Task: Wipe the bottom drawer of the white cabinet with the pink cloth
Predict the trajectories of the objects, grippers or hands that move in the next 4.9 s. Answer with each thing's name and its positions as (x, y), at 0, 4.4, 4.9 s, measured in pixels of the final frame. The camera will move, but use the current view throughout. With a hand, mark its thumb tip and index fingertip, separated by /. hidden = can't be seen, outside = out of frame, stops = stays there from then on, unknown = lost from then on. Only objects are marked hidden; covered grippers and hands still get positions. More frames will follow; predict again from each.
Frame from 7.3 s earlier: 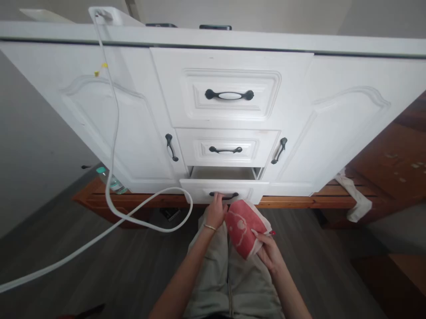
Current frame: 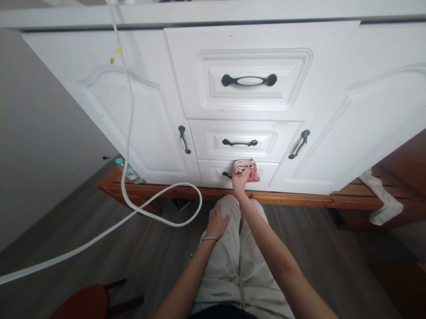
pink cloth: (246, 170) (200, 220) (205, 216)
right hand: (233, 172)/(237, 167) (215, 209)/(212, 206) (221, 208)/(218, 204)

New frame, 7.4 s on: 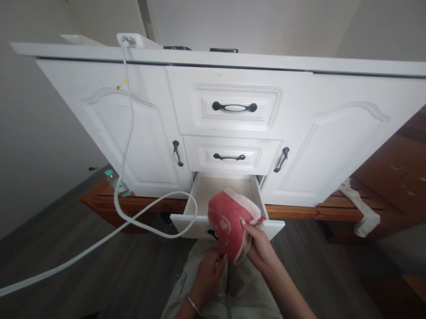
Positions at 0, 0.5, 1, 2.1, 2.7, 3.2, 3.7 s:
pink cloth: hidden hidden hidden hidden (248, 214) (216, 193) (197, 204)
left hand: (224, 260)/(228, 256) (223, 252)/(226, 256) stops

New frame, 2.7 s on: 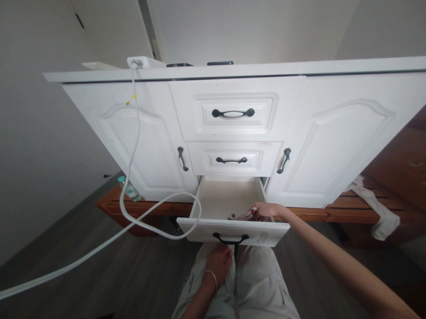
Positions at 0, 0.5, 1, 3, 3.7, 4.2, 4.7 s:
pink cloth: (252, 215) (220, 195) (202, 207) (256, 215) hidden hidden (244, 252)
white drawer with black handle: (232, 233) (232, 233) (232, 233) (232, 233) (232, 233) (230, 229) (230, 198)
left hand: (228, 254)/(232, 257) (228, 253)/(231, 257) (227, 254)/(230, 258) (227, 253)/(230, 256) (222, 252)/(226, 248) (233, 237)/(233, 236) (230, 200)/(232, 203)
right hand: (256, 219)/(251, 222) (221, 196)/(220, 197) (204, 204)/(204, 206) (254, 217)/(253, 211) unknown

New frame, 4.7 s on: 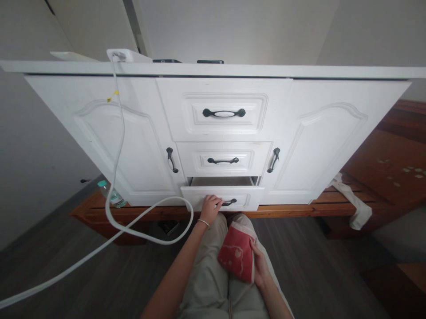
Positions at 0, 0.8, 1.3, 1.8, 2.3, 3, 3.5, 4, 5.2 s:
pink cloth: (238, 252) (254, 196) (205, 195) (241, 197) (249, 226) (242, 247) (241, 246) (242, 242) (246, 243)
left hand: (222, 201)/(224, 203) (216, 201)/(220, 204) (221, 235)/(223, 237) (221, 234)/(223, 238) (220, 239)/(223, 244) (219, 249)/(223, 255) (219, 243)/(222, 249) (219, 240)/(221, 248) (225, 237)/(224, 244)
right hand: (249, 240)/(243, 240) (255, 191)/(257, 194) (205, 202)/(201, 197) (242, 200)/(241, 193) (255, 222)/(255, 218) (247, 239)/(245, 235) (247, 238)/(244, 234) (249, 236)/(245, 235) (252, 241)/(247, 235)

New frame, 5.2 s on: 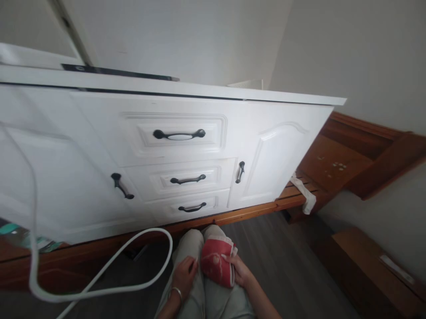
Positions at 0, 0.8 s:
left hand: (196, 260)/(197, 268) (192, 215)/(192, 209)

